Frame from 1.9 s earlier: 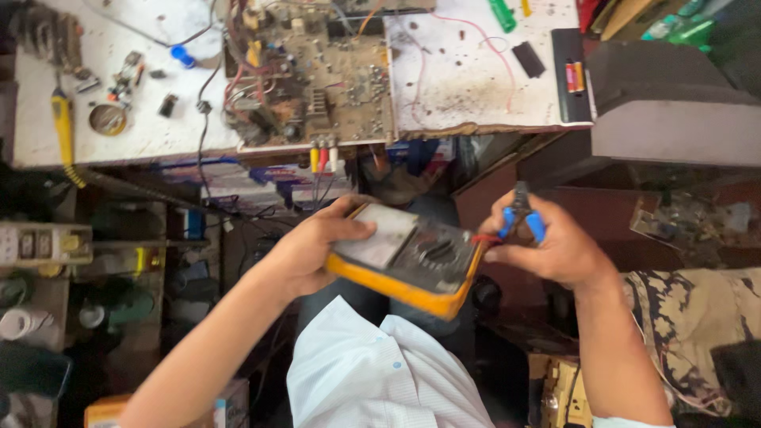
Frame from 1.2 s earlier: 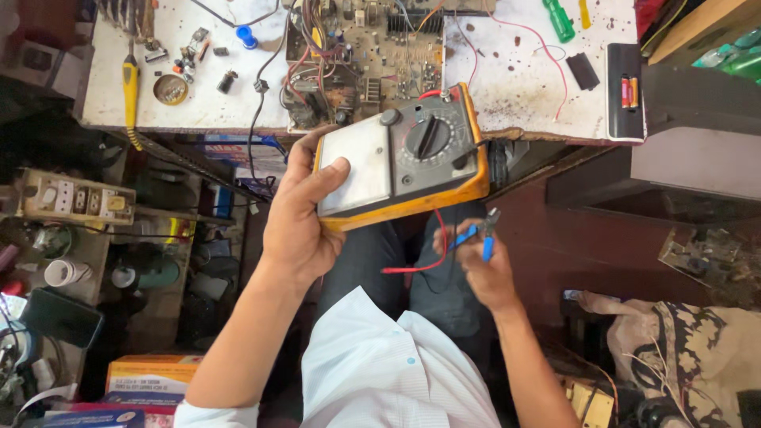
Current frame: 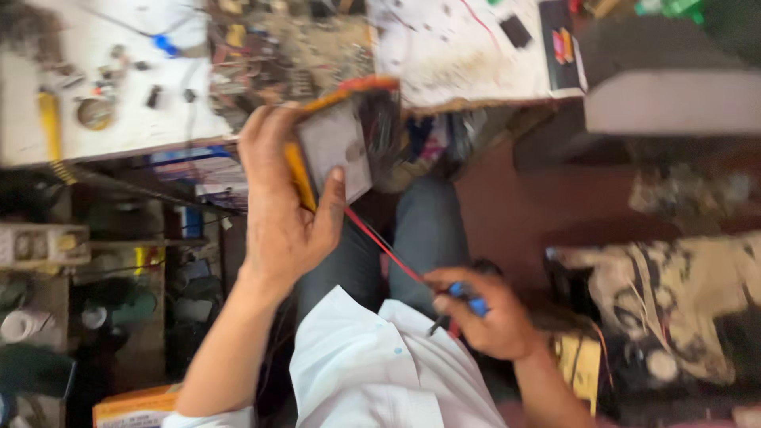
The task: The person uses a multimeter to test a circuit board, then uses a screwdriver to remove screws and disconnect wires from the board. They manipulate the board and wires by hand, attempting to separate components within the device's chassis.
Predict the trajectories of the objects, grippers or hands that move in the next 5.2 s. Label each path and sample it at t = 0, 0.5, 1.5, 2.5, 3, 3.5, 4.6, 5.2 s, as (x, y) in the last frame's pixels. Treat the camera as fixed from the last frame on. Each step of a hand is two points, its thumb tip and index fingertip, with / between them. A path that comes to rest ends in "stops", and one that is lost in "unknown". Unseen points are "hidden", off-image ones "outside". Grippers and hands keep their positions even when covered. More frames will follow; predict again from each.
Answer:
yellow and black multimeter: (342, 145) (704, 247) (679, 313) (585, 259) (585, 259) (585, 259) hidden hidden
left hand: (336, 179)/(292, 116) (459, 219)/(454, 167) (329, 241)/(331, 227) (242, 281)/(236, 265) (258, 239)/(251, 228) (363, 123)/(365, 112) (359, 15)/outside (382, 52)/(364, 18)
right hand: (440, 302)/(431, 284) (558, 234)/(518, 211) (637, 286)/(628, 283) (307, 183)/(312, 174) (423, 63)/(426, 54) (403, 55)/(405, 49) outside outside

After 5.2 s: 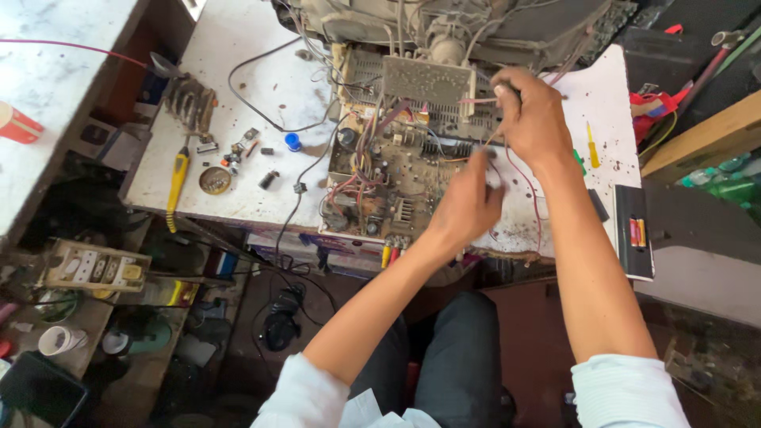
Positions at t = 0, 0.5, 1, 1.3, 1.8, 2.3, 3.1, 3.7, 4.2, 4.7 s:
small green circuit board: (506, 153) (516, 180) (529, 203) (522, 202) (513, 210) (508, 213) (505, 218) (516, 223) (521, 233) hidden
thin red wire: (533, 194) hidden hidden hidden (534, 188) (521, 175) (520, 174) (519, 168) (521, 171) hidden
left hand: (499, 187)/(491, 156) (435, 266)/(446, 232) (491, 193)/(497, 172) (500, 197)/(495, 174) (500, 205)/(496, 181) (499, 211)/(492, 187) (500, 216)/(496, 202) (498, 222)/(506, 195) (503, 224)/(505, 205) (495, 233)/(506, 204)
right hand: (500, 86)/(500, 75) (497, 173)/(500, 157) (511, 197)/(514, 175) (523, 196)/(513, 176) (560, 254)/(553, 241) (536, 215)/(530, 199) (507, 209)/(516, 199) (508, 210)/(519, 198) (508, 213)/(520, 207) (543, 189)/(547, 185)

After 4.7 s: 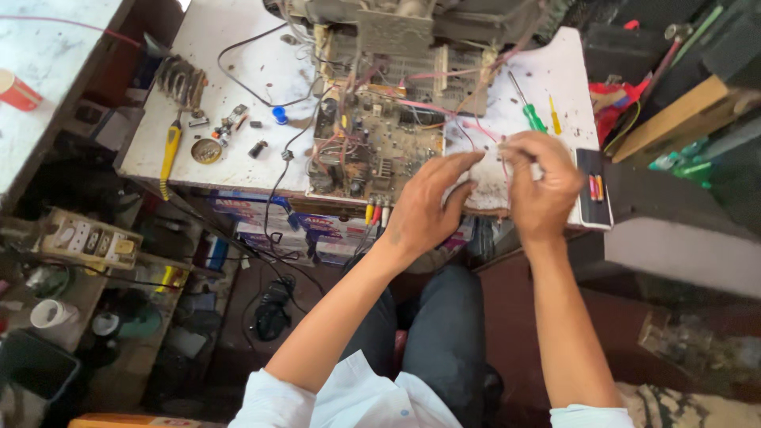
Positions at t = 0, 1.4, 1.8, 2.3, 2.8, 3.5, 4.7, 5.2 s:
left hand: (467, 188)/(476, 158) (258, 258)/(241, 248) (267, 272)/(254, 264) (240, 219)/(225, 204) (227, 64)/(219, 33) (224, 290)/(210, 274) (379, 341)/(385, 323) unknown
right hand: (511, 148)/(514, 142) (428, 26)/(430, 24) (414, 22)/(414, 19) (405, 23)/(401, 18) (416, 25)/(412, 16) (418, 29)/(419, 26) (424, 41)/(428, 29) (429, 19)/(434, 14)

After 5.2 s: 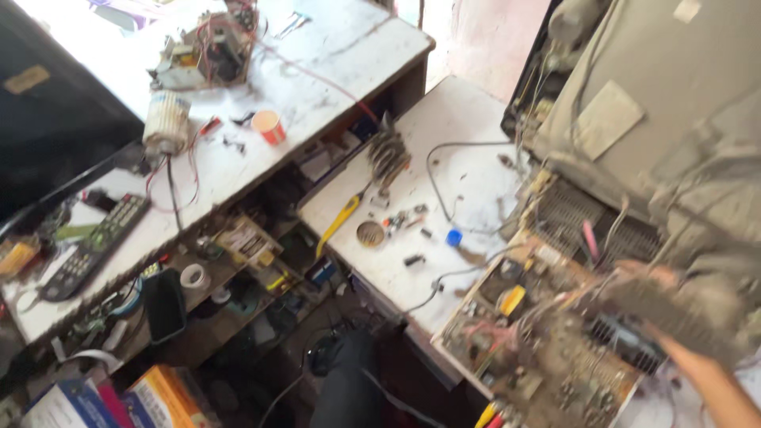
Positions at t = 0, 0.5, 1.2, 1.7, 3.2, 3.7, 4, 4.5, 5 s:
open CRT television: (666, 155) (666, 155) (666, 155) (666, 155) (666, 155) (666, 155) (666, 155) (757, 274) (733, 238)
right hand: (684, 256)/(692, 252) (683, 269)/(688, 266) (657, 326)/(657, 323) (676, 357)/(677, 340) outside outside outside outside outside

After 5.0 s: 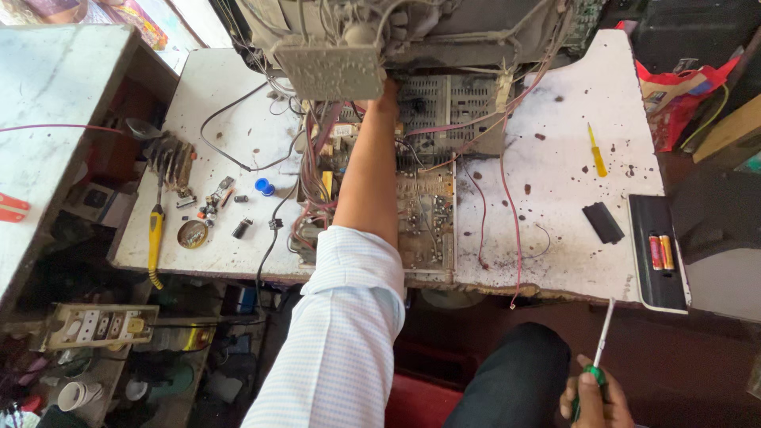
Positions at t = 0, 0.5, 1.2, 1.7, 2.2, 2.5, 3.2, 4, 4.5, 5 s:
small green circuit board: hidden hidden hidden (418, 83) (434, 92) (451, 102) (457, 118) (466, 114) stops
green-handled screwdriver: (593, 373) (598, 382) (527, 335) (449, 246) (484, 104) (481, 86) (489, 116) (499, 118) stops
large dusty main circuit board: (398, 208) (398, 208) (398, 208) (398, 208) (398, 208) (398, 208) (394, 168) (394, 176) (392, 183) (401, 188)
open CRT television: (398, 33) (424, 17) (422, 13) (415, 29) (367, 57) stops
AV cable with yellow, red and white plugs: (267, 288) (267, 288) (267, 288) (267, 288) (267, 288) (267, 288) (314, 245) (334, 236) (340, 247) (348, 250)
left hand: (397, 66)/(382, 61) (397, 74)/(382, 71) (391, 74)/(381, 74) (407, 76)/(402, 77) (448, 82)/(451, 72) (442, 74)/(441, 66) (342, 203)/(360, 217) (357, 203)/(375, 218) (355, 220)/(371, 230) (360, 226)/(376, 238)
right hand: (585, 375)/(582, 365) (589, 381)/(588, 367) (509, 323)/(499, 327) (432, 234)/(425, 226) (462, 92)/(471, 82) (451, 85)/(457, 80) (459, 102)/(463, 98) (471, 98)/(474, 95) stops

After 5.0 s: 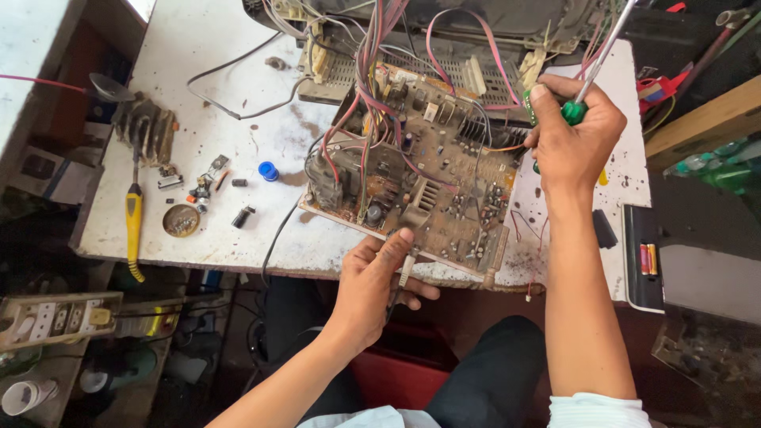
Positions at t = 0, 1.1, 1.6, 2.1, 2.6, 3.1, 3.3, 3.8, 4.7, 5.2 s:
small green circuit board: (530, 106) (541, 133) (529, 162) (528, 165) (570, 118) (569, 125) (557, 125) (562, 123) (554, 136) (552, 140)
green-handled screwdriver: (573, 111) (584, 139) (569, 168) (570, 169) (615, 135) (607, 141) (599, 141) (607, 135) (598, 148) (595, 149)
large dusty main circuit board: (419, 178) (419, 204) (425, 246) (420, 233) (430, 237) (436, 231) stops
AV cable with yellow, red and white plugs: (403, 269) (414, 299) (426, 339) (420, 322) (417, 314) (425, 314) stops
left hand: (403, 233)/(415, 244) (406, 271)/(424, 282) (412, 307)/(436, 323) (407, 293)/(432, 310) (443, 335)/(436, 326) (452, 144)/(451, 138) (449, 149)/(449, 138) (468, 141)/(471, 136) (486, 189)/(480, 178) (506, 190)/(502, 177)
right hand: (536, 91)/(540, 87) (546, 116)/(552, 110) (531, 149)/(538, 144) (531, 151)/(538, 145) (579, 119)/(585, 112) (571, 118)/(578, 115) (565, 121)/(574, 118) (572, 118)/(580, 112) (564, 130)/(569, 127) (560, 137)/(566, 129)

